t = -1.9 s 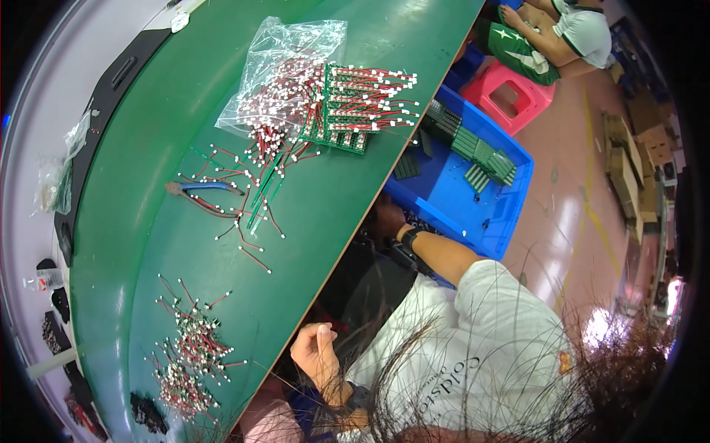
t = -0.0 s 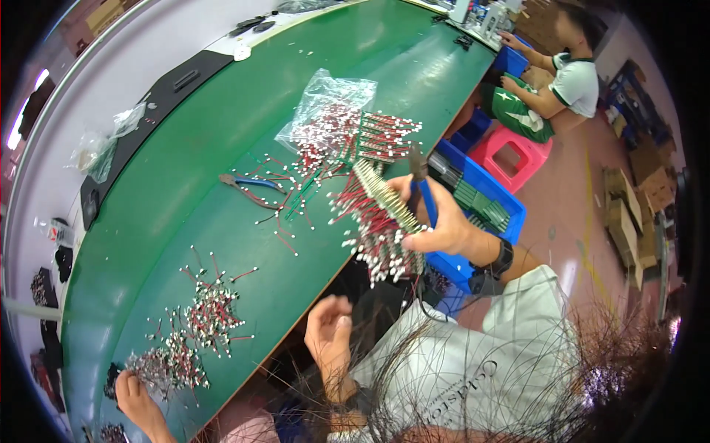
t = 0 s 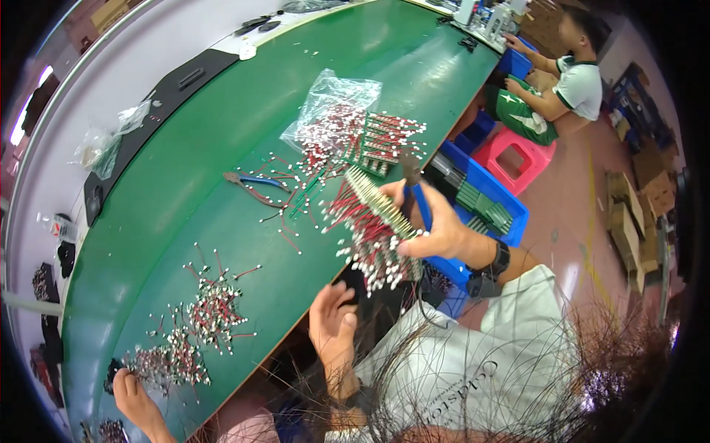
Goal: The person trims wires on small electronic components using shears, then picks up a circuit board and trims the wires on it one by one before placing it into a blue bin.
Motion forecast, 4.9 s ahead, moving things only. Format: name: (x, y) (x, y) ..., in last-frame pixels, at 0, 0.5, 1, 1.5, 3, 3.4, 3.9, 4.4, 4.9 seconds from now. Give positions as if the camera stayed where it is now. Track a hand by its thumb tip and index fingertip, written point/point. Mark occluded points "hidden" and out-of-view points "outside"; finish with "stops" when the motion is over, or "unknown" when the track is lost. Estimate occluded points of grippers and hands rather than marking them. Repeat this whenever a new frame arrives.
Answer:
blue-handled cutters: (415, 193) (344, 204) (375, 182) (379, 213) (322, 315) (323, 317) (322, 331) (306, 257) (293, 175)
green circuit board panel with red wires: (373, 235) (324, 258) (293, 275) (284, 298) (275, 346) (276, 345) (282, 351) (267, 361) (267, 338)
green circuit board panel with red wires: (364, 202) (306, 216) (336, 185) (321, 202) stops
left hand: (346, 316)/(326, 293) (331, 277)/(311, 263) (303, 293)/(278, 279) (274, 342)/(261, 307) (233, 362)/(250, 330) (234, 366)/(250, 332) (248, 347)/(267, 335) (244, 368)/(246, 351) (244, 363)/(244, 332)
right hand: (394, 254)/(390, 206) (330, 229)/(328, 213) (356, 199)/(366, 185) (351, 239)/(351, 227) (332, 328)/(308, 309) (330, 331)/(315, 317) (331, 336)/(341, 341) (308, 270)/(316, 264) (296, 192)/(303, 172)

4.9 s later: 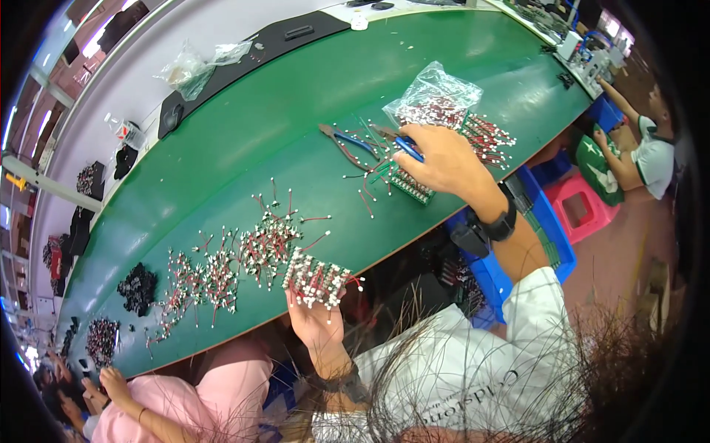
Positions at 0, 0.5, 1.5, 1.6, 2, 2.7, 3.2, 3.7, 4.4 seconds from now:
blue-handled cutters: (402, 143) (366, 250) (381, 231) (377, 232) (383, 238) (384, 275) (386, 281) (389, 287) (383, 276)
green circuit board panel with red wires: (317, 279) (364, 298) (351, 286) (358, 288) (338, 281) (333, 289) (333, 291) (347, 304) (341, 291)
left hand: (285, 295)/(298, 266) (324, 280)/(346, 278) (306, 284)/(332, 256) (305, 284)/(335, 259) (291, 291)/(312, 256) (295, 294)/(307, 267) (295, 296)/(308, 271) (314, 299)/(326, 279) (302, 291)/(332, 271)
right hand: (401, 157)/(411, 143) (371, 275)/(363, 265) (377, 253)/(370, 234) (377, 260)/(368, 244) (367, 265)/(368, 246) (393, 286)/(374, 263) (391, 291)/(379, 280) (396, 294)/(387, 291) (384, 287)/(372, 277)

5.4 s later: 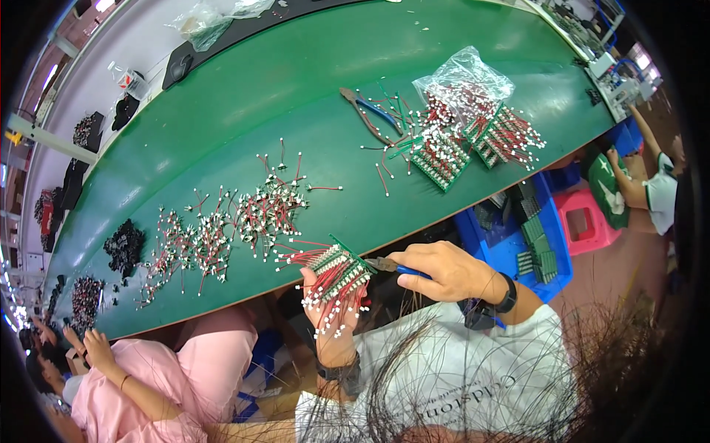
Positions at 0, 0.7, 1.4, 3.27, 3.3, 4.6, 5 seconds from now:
blue-handled cutters: (397, 268) (397, 270) (408, 246) (437, 221) (437, 221) (336, 255) (323, 256)
green circuit board panel with red wires: (338, 275) (336, 276) (326, 274) (410, 178) (410, 178) (362, 188) (362, 188)
narrow circuit strip with red wires: hidden hidden hidden hidden hidden (305, 284) (282, 290)
left hand: (296, 271)/(329, 257) (296, 271)/(330, 257) (284, 275)/(314, 255) (386, 172)/(390, 172) (384, 172)/(388, 172) (298, 301)/(293, 271) (300, 281)/(286, 273)
right hand: (405, 283)/(393, 259) (404, 282)/(398, 261) (413, 257)/(411, 230) (424, 231)/(437, 199) (422, 230)/(436, 198) (329, 275)/(321, 257) (319, 268)/(308, 241)

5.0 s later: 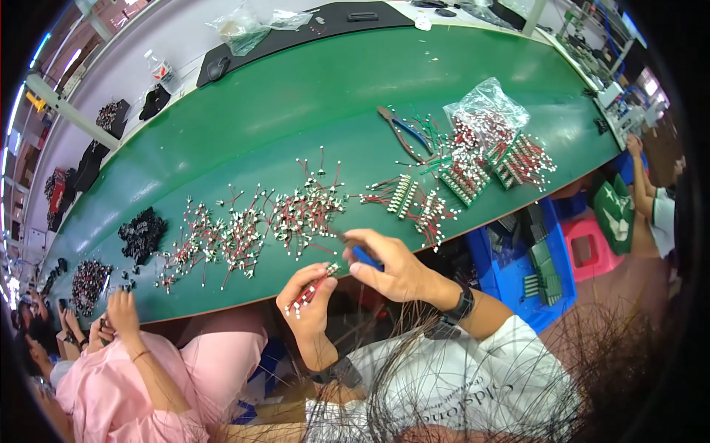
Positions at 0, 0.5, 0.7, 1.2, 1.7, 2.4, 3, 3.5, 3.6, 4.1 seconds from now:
blue-handled cutters: (362, 255) (357, 229) (348, 256) (350, 261) (351, 266) (348, 275) (349, 274) (350, 227) (347, 256) (355, 264)
narrow circuit strip with red wires: (315, 287) (303, 275) (291, 284) (297, 280) (297, 286) (294, 292) (283, 296) (288, 280) (290, 287) (299, 285)
left hand: (334, 279)/(320, 270) (314, 266)/(303, 263) (309, 264)/(299, 260) (312, 264)/(305, 261) (319, 268)/(310, 264) (316, 276)/(306, 274) (296, 288)/(288, 280) (297, 270)/(286, 262) (305, 272)/(293, 267) (319, 269)/(308, 265)
right hand: (357, 266)/(348, 240) (358, 246)/(350, 215) (359, 266)/(344, 241) (360, 271)/(349, 251) (364, 272)/(356, 262) (356, 278)/(365, 286) (355, 273)/(349, 283) (353, 242)/(349, 215) (354, 263)/(346, 237) (363, 274)/(352, 255)

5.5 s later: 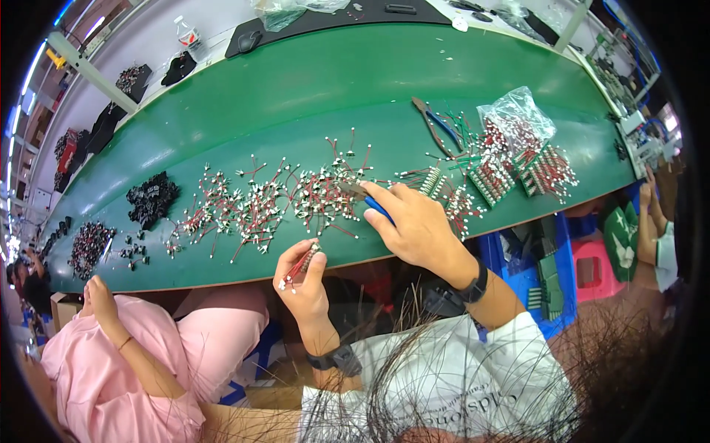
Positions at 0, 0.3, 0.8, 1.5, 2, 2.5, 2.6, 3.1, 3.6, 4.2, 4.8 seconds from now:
blue-handled cutters: (368, 199) (371, 253) (376, 254) (373, 258) (367, 265) (378, 204) (380, 223) (381, 260) (380, 262) (372, 208) (375, 261)
narrow circuit strip with red wires: (302, 264) (311, 268) (319, 270) (315, 274) (306, 278) (299, 272) (300, 272) (322, 273) (328, 275) (299, 267) (320, 272)
left hand: (315, 255)/(305, 246) (331, 255)/(321, 247) (338, 255)/(330, 248) (336, 258)/(328, 252) (329, 269)/(318, 261) (317, 263)/(309, 254) (319, 263)/(309, 252) (343, 259)/(332, 253) (347, 261)/(337, 255) (316, 259)/(307, 247) (340, 257)/(331, 251)
right hand: (373, 216)/(371, 189) (379, 265)/(367, 243) (385, 264)/(373, 245) (381, 267)/(369, 250) (377, 267)/(362, 266) (382, 218)/(382, 185) (385, 237)/(380, 206) (388, 272)/(376, 251) (388, 271)/(377, 251) (378, 224)/(376, 200) (382, 273)/(374, 251)

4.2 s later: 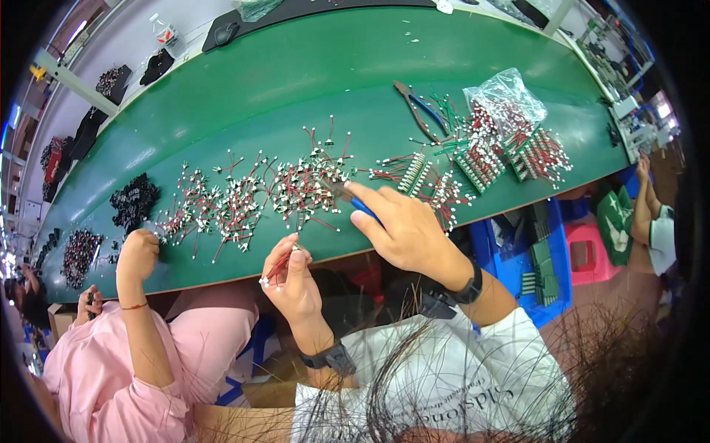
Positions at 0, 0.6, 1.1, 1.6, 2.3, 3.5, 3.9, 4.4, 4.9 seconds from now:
blue-handled cutters: (353, 200) (359, 255) (355, 257) (356, 241) (352, 259) (348, 245) (351, 234) (350, 256) (344, 202)
narrow circuit strip with red wires: (281, 265) (303, 269) (288, 277) (295, 264) (297, 272) (287, 266) (293, 256) (306, 263) (281, 255)
left hand: (297, 255)/(287, 244) (323, 253)/(313, 247) (312, 264)/(303, 255) (309, 251)/(298, 241) (316, 258)/(306, 252) (302, 257)/(292, 248) (301, 250)/(292, 240) (311, 258)/(300, 251) (290, 253)/(283, 240)
right hand: (360, 217)/(357, 191) (366, 268)/(358, 245) (364, 258)/(352, 264) (365, 253)/(354, 228) (360, 263)/(352, 261) (356, 251)/(344, 247) (357, 243)/(347, 215) (357, 261)/(352, 256) (348, 216)/(343, 193)

